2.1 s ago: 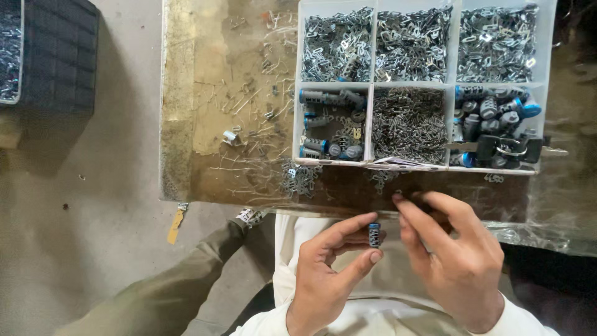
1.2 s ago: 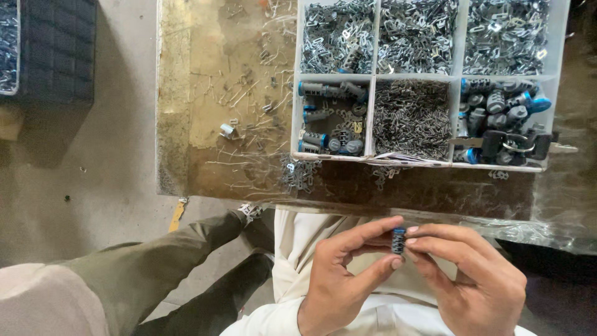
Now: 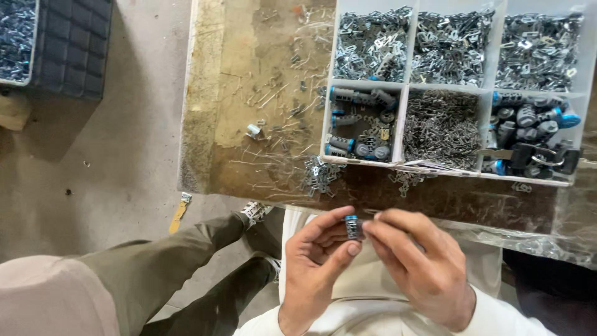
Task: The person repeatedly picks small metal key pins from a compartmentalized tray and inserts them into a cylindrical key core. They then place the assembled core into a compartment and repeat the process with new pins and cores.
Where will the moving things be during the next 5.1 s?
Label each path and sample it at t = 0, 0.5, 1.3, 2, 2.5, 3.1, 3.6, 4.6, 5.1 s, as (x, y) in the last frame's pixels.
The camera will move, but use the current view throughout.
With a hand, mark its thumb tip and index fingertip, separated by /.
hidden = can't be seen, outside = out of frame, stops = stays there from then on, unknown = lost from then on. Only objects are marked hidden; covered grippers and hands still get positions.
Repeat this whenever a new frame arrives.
grey key core with blue cap: (352, 229) (396, 243) (387, 236) (368, 231) (320, 221) (373, 239) (396, 249) (407, 248) (409, 248)
small flat metal key pin: hidden hidden hidden hidden hidden (409, 209) (409, 209) (422, 252) hidden
left hand: (358, 246)/(350, 210) (399, 266)/(395, 223) (391, 256)/(386, 217) (374, 252)/(368, 212) (326, 237)/(318, 203) (381, 259)/(371, 220) (398, 271)/(397, 228) (411, 271)/(405, 228) (413, 273)/(408, 227)
right hand: (370, 236)/(372, 218) (410, 255)/(417, 241) (428, 220)/(430, 201) (398, 233)/(393, 206) (346, 212)/(340, 183) (393, 244)/(399, 224) (407, 257)/(413, 244) (428, 257)/(437, 245) (444, 264)/(442, 245)

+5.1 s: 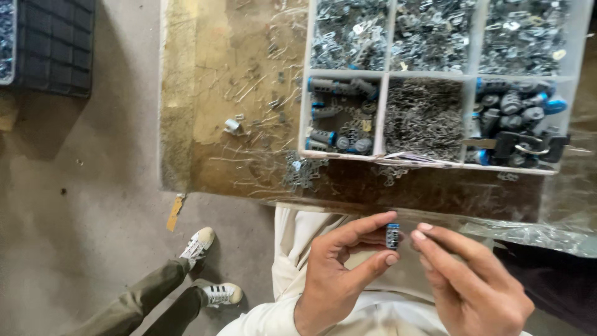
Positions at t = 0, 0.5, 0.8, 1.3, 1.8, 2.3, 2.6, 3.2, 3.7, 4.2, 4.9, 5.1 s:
grey key core with blue cap: (392, 236) (407, 243) (407, 242) (412, 244) (409, 241) (412, 242) (412, 248) (392, 255) (411, 258) hidden hidden hidden
grey key core with blue cap: hidden hidden hidden hidden hidden hidden hidden hidden hidden hidden (397, 139) (431, 242)
black-headed keys on a ring: (528, 147) (528, 147) (528, 147) (528, 147) (528, 147) (528, 147) (528, 147) (564, 225) (447, 258) hidden hidden hidden
left hand: (396, 260)/(391, 215) (412, 265)/(405, 222) (412, 264)/(405, 223) (416, 266)/(412, 226) (413, 265)/(407, 222) (406, 261)/(411, 222) (410, 266)/(410, 228) (390, 264)/(389, 245) (402, 272)/(404, 251) (344, 180)/(338, 155) (380, 145)/(383, 133) (428, 261)/(435, 227)
right hand: (427, 251)/(424, 232) (499, 207)/(506, 190) (498, 208)/(511, 188) (452, 240)/(464, 232) (433, 251)/(441, 240) (432, 246)/(436, 226) (424, 250)/(430, 231) (572, 219)/(571, 197) (433, 263)/(425, 240) (434, 262)/(431, 220) (448, 239)/(465, 208) (439, 255)/(451, 224)

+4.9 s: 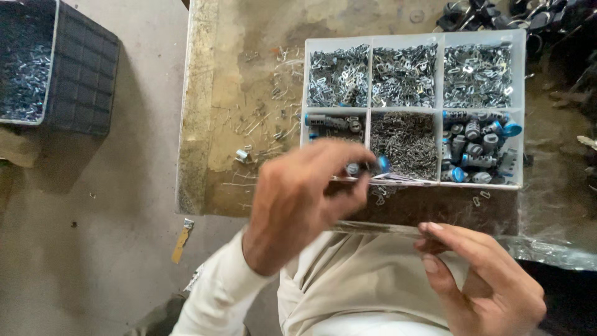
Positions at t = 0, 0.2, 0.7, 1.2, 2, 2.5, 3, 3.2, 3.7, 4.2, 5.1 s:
grey key core with blue cap: (375, 166) (410, 255) (401, 246) (420, 118) (410, 131) stops
left hand: (362, 172)/(363, 162) (407, 271)/(412, 241) (405, 270)/(401, 217) (414, 140)/(424, 99) (406, 153)/(414, 111) (406, 156)/(415, 118) (405, 156)/(415, 116) (405, 157)/(417, 115) (407, 157)/(415, 115) (410, 160)/(418, 116) (410, 162)/(422, 115)
right hand: (425, 252)/(436, 224) (419, 267)/(427, 238) (437, 234)/(449, 206) (430, 147)/(433, 122) (434, 156)/(442, 151) (432, 158)/(439, 150) (431, 159)/(435, 146) (430, 163)/(438, 150) (436, 158)/(441, 152) (432, 158)/(439, 151) (447, 168)/(456, 160)

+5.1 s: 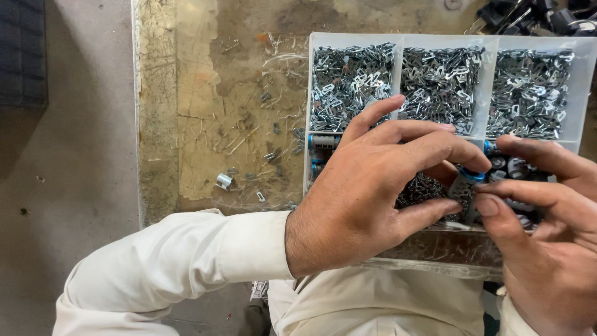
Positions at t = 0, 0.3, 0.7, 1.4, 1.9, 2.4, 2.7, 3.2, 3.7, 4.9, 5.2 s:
grey key core with blue cap: (465, 183) (467, 188) (474, 190) (471, 190) (465, 173) (467, 179) (468, 181) (465, 186) (466, 188) (461, 187) (466, 192)
left hand: (452, 217)/(483, 165) (450, 216)/(484, 170) (462, 225)/(492, 174) (461, 223)/(484, 165) (460, 202)/(484, 150) (460, 208)/(485, 153) (462, 213)/(486, 154) (455, 218)/(479, 164) (453, 215)/(484, 167) (452, 216)/(481, 167) (447, 216)/(487, 176)
right hand: (481, 200)/(491, 189) (485, 207)/(493, 195) (483, 196)/(495, 195) (487, 209)/(494, 203) (459, 205)/(478, 189) (467, 194)/(485, 181) (466, 195)/(486, 182) (482, 203)/(483, 193) (471, 207)/(478, 198) (483, 204)/(489, 204) (482, 202)/(494, 200)

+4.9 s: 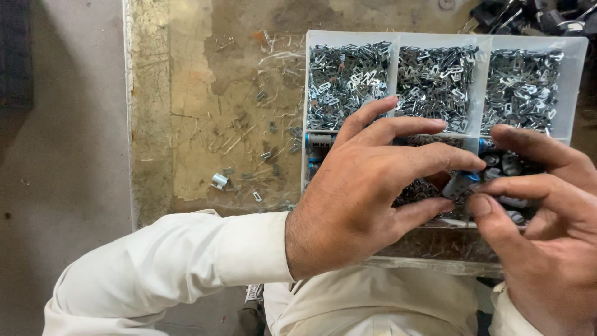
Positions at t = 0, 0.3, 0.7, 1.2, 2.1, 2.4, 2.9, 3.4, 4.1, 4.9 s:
grey key core with blue cap: (461, 185) (466, 189) (464, 186) (464, 189) (462, 181) (466, 176) (496, 180) (442, 325) (425, 311) (312, 263)
black-headed keys on a ring: hidden hidden hidden hidden hidden hidden hidden outside (538, 201) (528, 191)
left hand: (452, 214)/(480, 165) (447, 215)/(486, 174) (448, 213)/(482, 164) (448, 214)/(481, 170) (449, 204)/(486, 152) (453, 199)/(486, 149) (486, 205)/(523, 152) outside/(441, 295) outside/(424, 292) (326, 287)/(312, 245)
right hand: (481, 202)/(487, 202) (479, 199)/(491, 197) (478, 202)/(487, 192) (470, 205)/(476, 194) (476, 204)/(480, 191) (492, 199)/(499, 188) outside outside (544, 220)/(559, 206) (339, 259)/(324, 233)

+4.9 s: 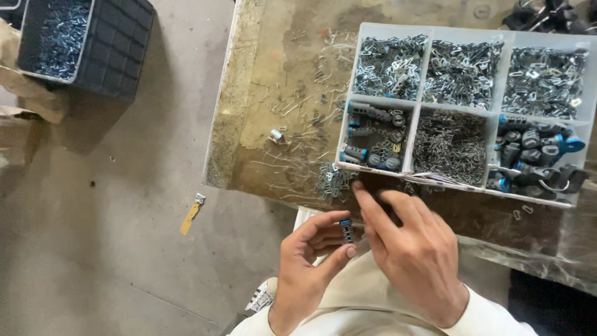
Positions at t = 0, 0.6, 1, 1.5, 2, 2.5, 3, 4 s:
grey key core with blue cap: (347, 231) (339, 229) (362, 233) (399, 249) (393, 249) (385, 246) (367, 237) (410, 256)
small flat metal key pin: hidden hidden (383, 218) (413, 254) hidden hidden hidden hidden
left hand: (357, 251)/(349, 216) (346, 247)/(339, 213) (370, 252)/(364, 219) (401, 270)/(399, 230) (394, 269)/(394, 229) (385, 265)/(382, 226) (377, 258)/(367, 220) (411, 276)/(410, 237)
right hand: (372, 225)/(363, 192) (373, 217)/(365, 188) (398, 238)/(397, 217) (417, 258)/(425, 246) (408, 254)/(408, 239) (399, 254)/(393, 232) (403, 250)/(403, 230) (423, 261)/(427, 246)

